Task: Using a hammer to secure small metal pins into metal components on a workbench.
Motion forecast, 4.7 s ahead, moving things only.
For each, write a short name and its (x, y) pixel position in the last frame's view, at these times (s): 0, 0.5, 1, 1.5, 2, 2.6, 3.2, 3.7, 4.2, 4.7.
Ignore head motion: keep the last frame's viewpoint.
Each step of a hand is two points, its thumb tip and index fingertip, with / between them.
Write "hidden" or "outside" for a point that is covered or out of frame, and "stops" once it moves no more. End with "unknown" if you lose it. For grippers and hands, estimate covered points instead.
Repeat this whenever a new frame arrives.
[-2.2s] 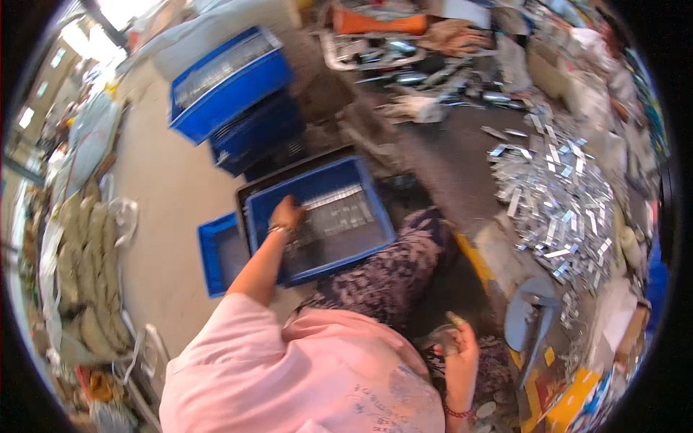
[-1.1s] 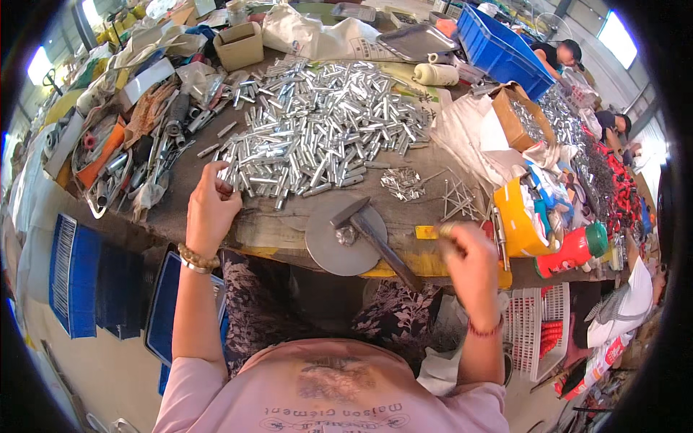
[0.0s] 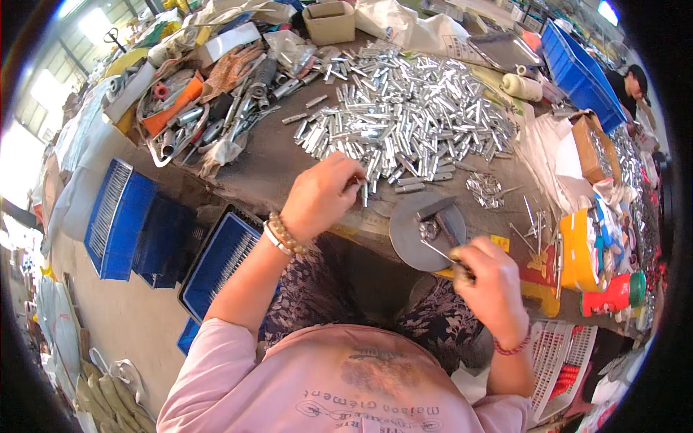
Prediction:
hammer with dark handle: (447, 231) (447, 231) (447, 231) (447, 231) (447, 231) (447, 231) (447, 231) (462, 238) (440, 256) (449, 261)
thin metal rod: (436, 250) (434, 253) (428, 253) (431, 255) (434, 256) (421, 249) (427, 250) stops
left hand: (354, 189)/(363, 176) (397, 249)/(401, 236) (394, 248)/(400, 237) (392, 251)/(396, 242) (394, 251)/(397, 242) (399, 249)/(400, 241) stops
right hand: (462, 271)/(459, 256) (456, 271)/(453, 260) (453, 270)/(447, 259) (486, 235)/(486, 227) (492, 213)/(499, 211) (432, 253)/(432, 246) (429, 251)/(429, 247) (468, 256)/(468, 229) (455, 288)/(443, 258) (464, 285)/(466, 255)

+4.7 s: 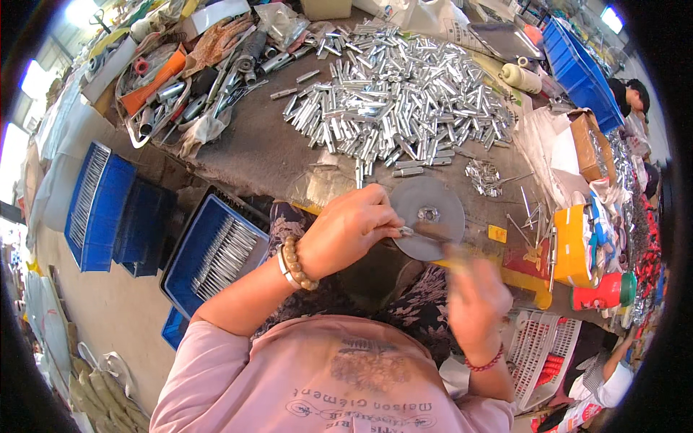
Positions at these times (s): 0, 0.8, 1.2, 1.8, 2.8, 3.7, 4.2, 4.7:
hammer with dark handle: (447, 249) (463, 227) stops
silver metal sleeve: (405, 231) (402, 235) (405, 235) (271, 216) hidden hidden hidden hidden
thin metal rod: (426, 237) (413, 257) (404, 272) (287, 252) hidden hidden hidden hidden
silver metal sleeve: hidden hidden hidden hidden hidden (380, 217) (409, 218) (404, 227)
thin metal rod: hidden hidden hidden hidden hidden (522, 203) (432, 230) (418, 234)
left hand: (392, 234)/(397, 223) (387, 237)/(403, 220) (387, 253)/(386, 210) (276, 229)/(265, 209) (192, 222)/(192, 222) (372, 226)/(383, 206) (398, 222)/(400, 211) (391, 231)/(394, 218)
right hand: (461, 275)/(466, 244) (421, 281)/(429, 270) (400, 298)/(399, 285) (394, 282)/(396, 256) (376, 290)/(369, 273) (509, 239)/(512, 232) (449, 245)/(451, 238) (434, 246)/(434, 240)

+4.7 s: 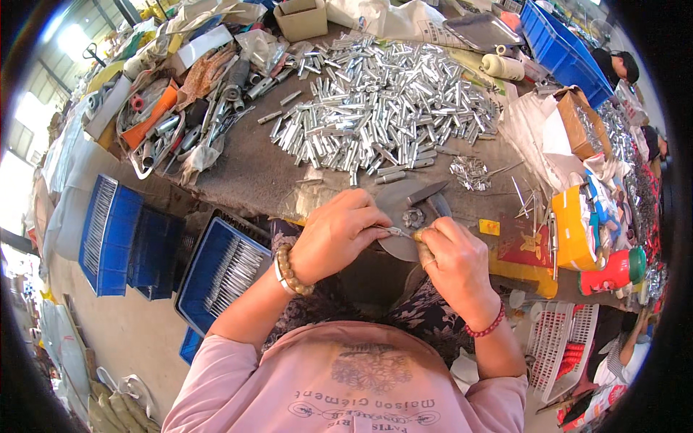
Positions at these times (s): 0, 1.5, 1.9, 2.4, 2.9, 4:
left hand: (382, 236)/(383, 223) (380, 239)/(384, 229) (381, 239)/(383, 229) (372, 237)/(372, 231) (372, 232)/(377, 224) (361, 228)/(362, 222)
right hand: (426, 246)/(424, 240) (485, 197)/(480, 182) (487, 201)/(486, 188) (460, 186)/(467, 183) (391, 231)/(388, 209) (374, 233)/(373, 202)

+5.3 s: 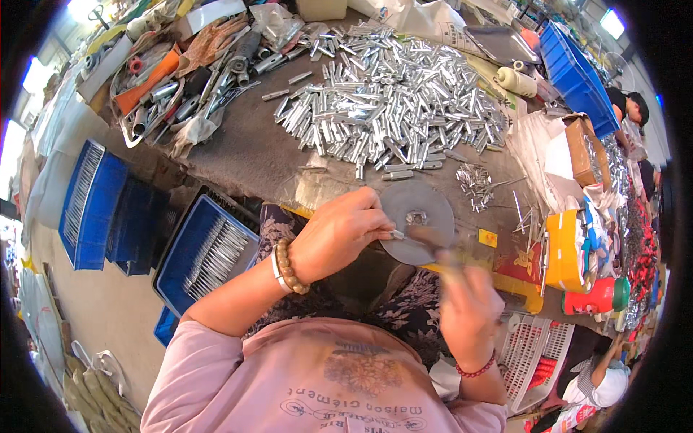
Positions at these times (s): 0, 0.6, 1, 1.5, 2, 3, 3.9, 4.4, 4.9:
hammer with dark handle: (444, 254) (428, 256) (423, 244) (428, 245) (470, 250) (455, 236) (470, 234) (442, 210) (458, 215)
silver metal sleeve: (396, 234) (391, 232) (390, 229) (394, 233) (395, 233) (393, 234) (412, 196) stops
thin metal rod: (415, 242) (413, 242) (413, 242) (411, 241) (423, 245) (423, 243) (432, 200) stops
left hand: (383, 239)/(387, 227) (381, 234)/(386, 223) (382, 235)/(385, 226) (380, 236)/(385, 226) (381, 238)/(386, 228) (379, 237)/(391, 228) (405, 200)/(402, 193) (401, 200)/(398, 193) (401, 202)/(398, 196)
right hand: (448, 283)/(442, 251) (438, 286)/(435, 250) (436, 282)/(423, 245) (449, 285)/(434, 248) (462, 280)/(461, 244) (458, 263)/(461, 228) (468, 262)/(483, 222) (456, 252)/(450, 213) (464, 256)/(464, 210)

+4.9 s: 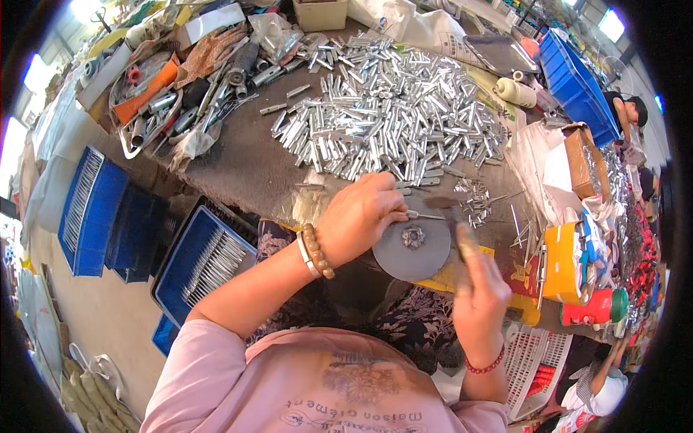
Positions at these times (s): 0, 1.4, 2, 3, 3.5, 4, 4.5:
hammer with dark handle: (456, 232) (455, 240) (494, 243) (487, 267) (495, 283) stops
silver metal sleeve: (410, 214) (412, 216) (409, 214) (397, 215) (383, 225) (397, 244) (398, 241)
thin metal rod: (431, 218) (434, 224) (436, 224) (432, 220) (413, 181) (429, 195) (431, 207)
left hand: (400, 217)/(396, 211) (403, 219)/(399, 210) (398, 218)/(394, 209) (386, 219)/(388, 209) (377, 224)/(390, 217) (386, 238)/(411, 233) (384, 246)/(399, 236)
right hand: (461, 273)/(462, 228) (460, 272)/(457, 230) (482, 273)/(487, 231) (476, 293)/(473, 280) (513, 249)/(512, 237) (428, 272)/(431, 261) (412, 261)/(419, 250)

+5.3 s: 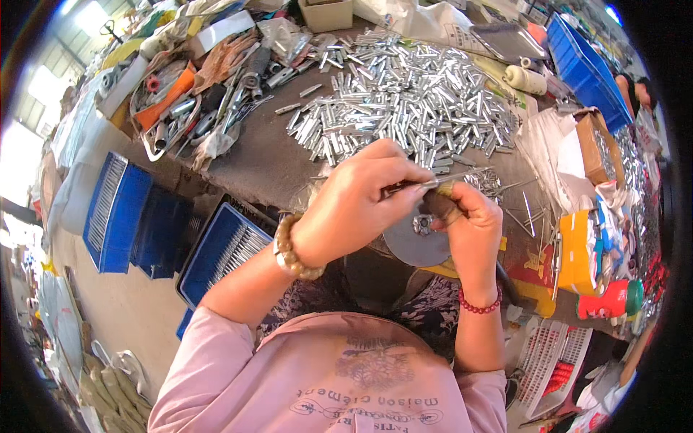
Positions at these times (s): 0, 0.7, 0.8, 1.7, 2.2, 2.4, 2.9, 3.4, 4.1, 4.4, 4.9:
hammer with dark handle: (502, 269) (502, 269) (502, 269) (484, 212) (523, 233) (528, 250) (534, 248) (540, 253) stops
silver metal sleeve: (427, 185) (436, 194) (436, 198) (431, 194) (434, 196) (427, 186) (415, 186) (423, 196) (407, 227) (410, 236) (402, 231)
thin metal rod: (457, 176) (469, 191) (470, 198) (464, 196) (461, 196) (456, 186) (448, 188) (455, 196) (441, 232) (426, 240) (423, 238)
left hand: (413, 195)/(425, 178) (422, 204)/(427, 192) (421, 207)/(426, 195) (427, 205)/(425, 192) (422, 204)/(423, 193) (416, 196)/(419, 186) (402, 196)/(406, 185) (412, 205)/(418, 193) (394, 231)/(399, 220) (399, 241)/(405, 231) (394, 236)/(400, 223)
right hand: (428, 200)/(427, 196) (436, 213)/(438, 205) (470, 233)/(474, 213) (493, 248)/(483, 211) (512, 253)/(526, 214) (516, 267)/(525, 240) (533, 260)/(537, 241) (421, 219)/(428, 208) (510, 256)/(516, 243) (442, 248)/(440, 243) (442, 250)/(442, 244)

